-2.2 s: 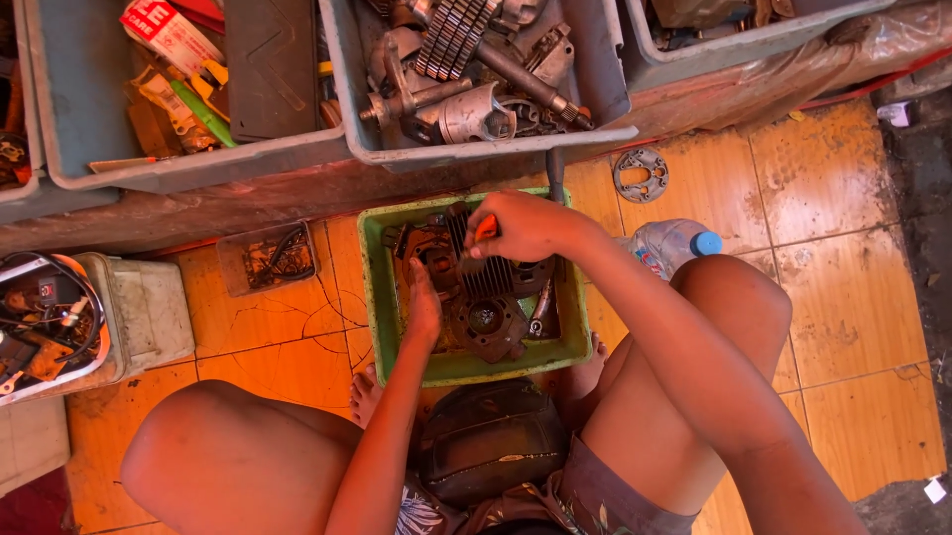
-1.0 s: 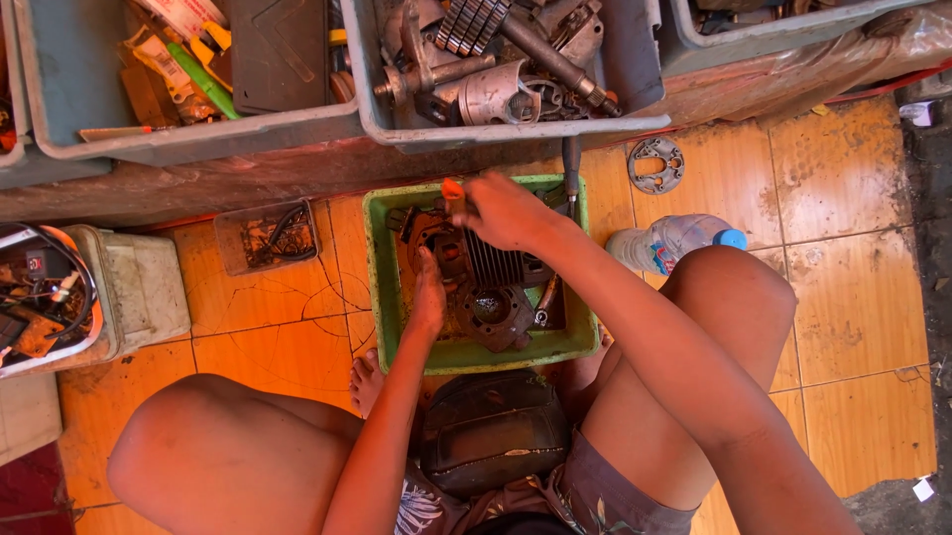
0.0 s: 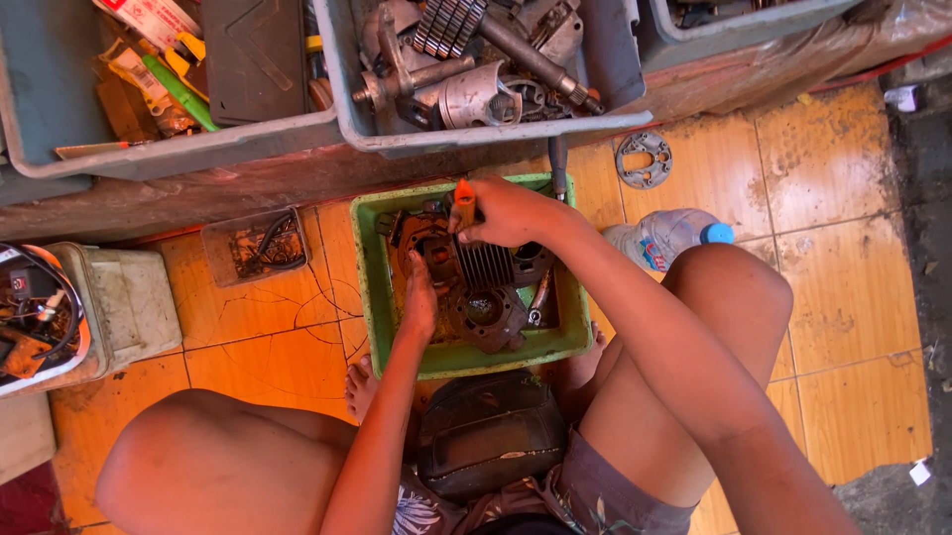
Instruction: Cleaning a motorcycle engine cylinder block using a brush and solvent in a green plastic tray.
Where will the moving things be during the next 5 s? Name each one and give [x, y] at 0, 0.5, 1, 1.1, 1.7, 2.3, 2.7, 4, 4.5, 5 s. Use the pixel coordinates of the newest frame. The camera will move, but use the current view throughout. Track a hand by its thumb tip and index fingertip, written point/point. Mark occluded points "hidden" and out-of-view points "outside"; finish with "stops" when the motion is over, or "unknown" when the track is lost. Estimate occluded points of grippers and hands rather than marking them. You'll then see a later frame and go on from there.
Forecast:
orange-handled paintbrush: [464, 208] [456, 203] [459, 187] [450, 208] [488, 190] [473, 206] [478, 185] [507, 192] [514, 201] [525, 212]
left hand: [413, 257]/[417, 252] [413, 249]/[418, 247] [412, 253]/[416, 251] [410, 251]/[414, 249] [410, 247]/[414, 247] [410, 251]/[414, 249] [442, 255]/[415, 239] [432, 243]/[401, 243] [428, 245]/[431, 257] [429, 246]/[416, 232]
right hand: [451, 241]/[457, 202] [442, 232]/[446, 212] [454, 197]/[459, 182] [433, 235]/[440, 218] [463, 217]/[489, 184] [462, 226]/[462, 214] [471, 192]/[470, 177] [508, 201]/[511, 213] [480, 204]/[511, 228] [498, 232]/[518, 253]

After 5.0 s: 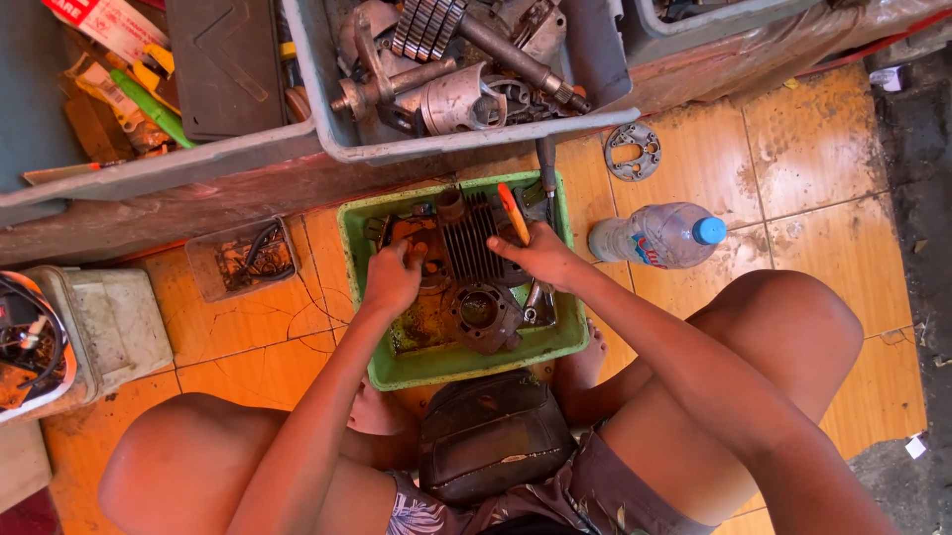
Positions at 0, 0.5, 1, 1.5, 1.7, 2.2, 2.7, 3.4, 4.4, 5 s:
orange-handled paintbrush: [516, 218] [514, 248] [512, 256] [528, 196] [503, 224] [522, 222] [528, 208] [516, 210] [512, 190] [507, 200]
left hand: [420, 257]/[407, 243] [425, 260]/[410, 264] [441, 222]/[457, 217] [421, 217]/[451, 220] [418, 205]/[449, 211] [427, 209]/[458, 221] [431, 210]/[460, 237] [430, 210]/[450, 256] [427, 207]/[449, 252] [429, 202]/[455, 228]
right hand: [490, 239]/[511, 260] [496, 279]/[516, 285] [498, 294]/[512, 286] [507, 182]/[513, 225] [490, 240]/[491, 230] [499, 233]/[497, 236] [500, 216]/[497, 203] [494, 220]/[491, 207] [490, 194]/[488, 192] [497, 189]/[493, 199]

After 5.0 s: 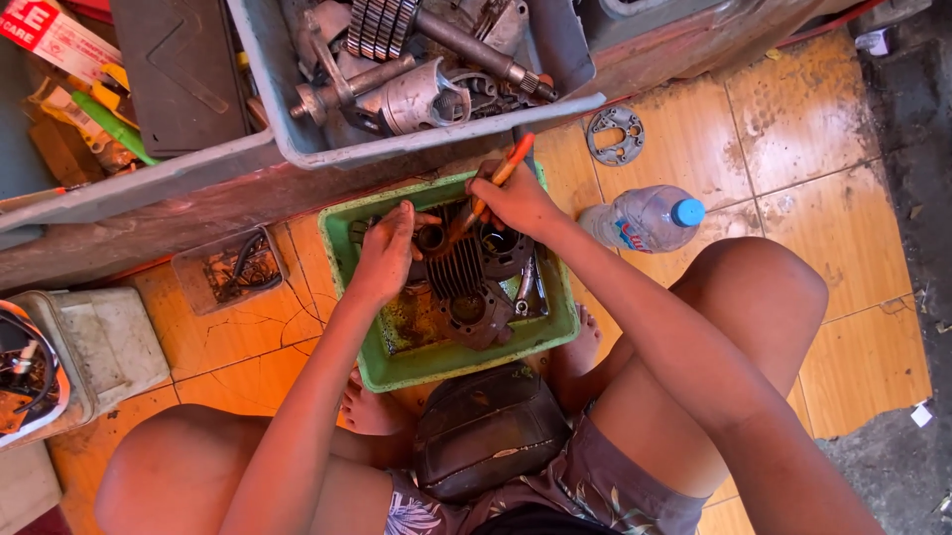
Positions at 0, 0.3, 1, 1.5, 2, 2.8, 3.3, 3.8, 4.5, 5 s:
orange-handled paintbrush: [486, 195] [498, 208] [505, 254] [493, 275] [491, 256] [496, 271] [476, 286] [481, 302] [489, 267] [501, 212]
right hand: [476, 184]/[473, 195] [475, 210]/[480, 209] [482, 267]/[480, 256] [473, 280]/[462, 267] [467, 262]/[473, 250] [470, 281]/[468, 265] [456, 277]/[452, 271] [467, 304]/[440, 287] [472, 266]/[495, 257] [480, 211]/[489, 216]

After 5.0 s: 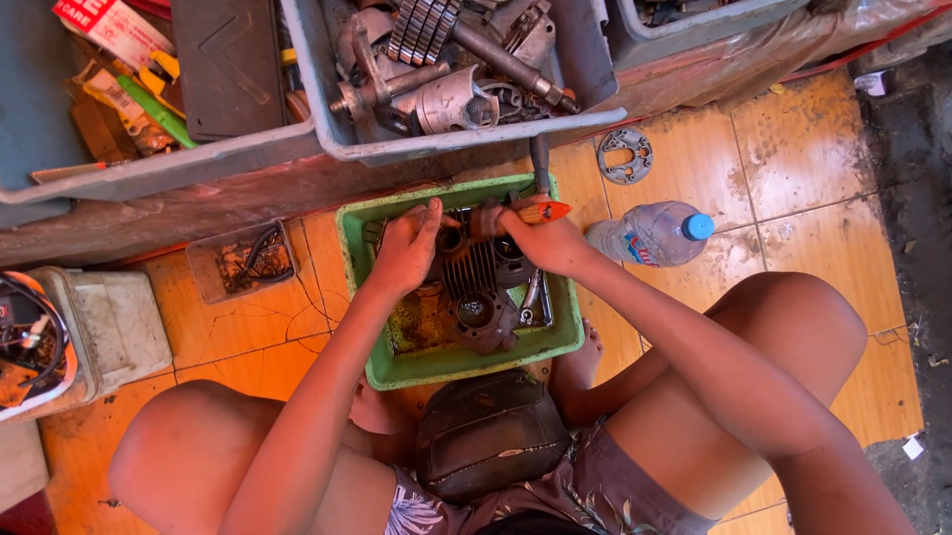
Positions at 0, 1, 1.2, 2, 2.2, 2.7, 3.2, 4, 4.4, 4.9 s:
orange-handled paintbrush: [515, 217] [514, 221] [512, 224] [518, 203] [509, 205] [509, 202] [511, 201] [518, 196] [501, 241] [505, 240]
right hand: [496, 214]/[502, 220] [497, 231]/[504, 220] [497, 233]/[501, 244] [497, 201]/[505, 206] [489, 207]/[498, 214] [488, 197]/[509, 206] [493, 201]/[505, 220] [497, 199]/[515, 197] [486, 249]/[493, 242] [479, 240]/[487, 242]

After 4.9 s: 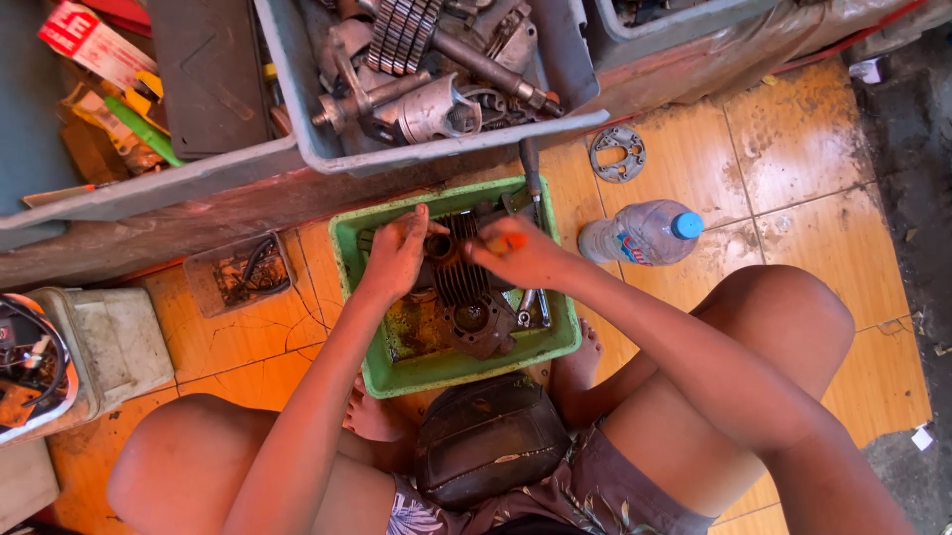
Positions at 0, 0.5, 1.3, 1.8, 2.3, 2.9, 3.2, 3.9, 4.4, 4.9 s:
orange-handled paintbrush: [495, 245] [474, 265] [447, 266] [464, 243] [486, 334] [490, 316] [501, 262] [486, 200] [486, 202] [480, 194]
left hand: [419, 208]/[446, 230] [403, 207]/[443, 229] [393, 199]/[444, 226] [392, 200]/[440, 227] [413, 206]/[439, 234] [418, 203]/[445, 232] [430, 211]/[446, 241] [463, 250]/[438, 236] [460, 257]/[435, 241] [457, 252]/[432, 244]
right hand: [469, 246]/[478, 248] [449, 274]/[461, 283] [430, 271]/[456, 281] [450, 253]/[468, 255] [489, 316]/[474, 306] [473, 305]/[483, 296] [480, 253]/[494, 259] [468, 202]/[462, 202] [455, 215]/[460, 204] [456, 208]/[454, 198]

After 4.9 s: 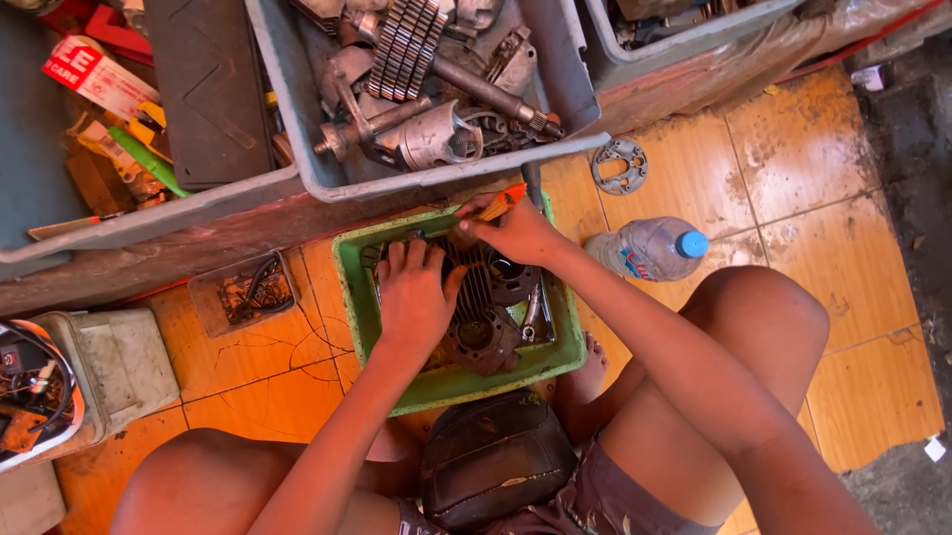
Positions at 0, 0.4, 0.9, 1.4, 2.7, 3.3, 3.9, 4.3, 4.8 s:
orange-handled paintbrush: [486, 213] [483, 213] [461, 223] [445, 245] [478, 226] [494, 219] [506, 226] [520, 251] [513, 288]
left hand: [463, 269]/[438, 261] [454, 281]/[445, 276] [478, 305]/[448, 274] [487, 313]/[448, 273] [481, 310]/[450, 281] [463, 290]/[448, 274] [474, 259]/[437, 247] [481, 305]/[457, 296] [472, 267]/[436, 267]
right hand: [463, 226]/[460, 216] [451, 230]/[451, 222] [437, 232]/[436, 225] [417, 258]/[418, 239] [459, 241]/[465, 213] [489, 232]/[507, 222] [469, 246]/[493, 265] [489, 270]/[501, 281] [496, 302]/[508, 315]

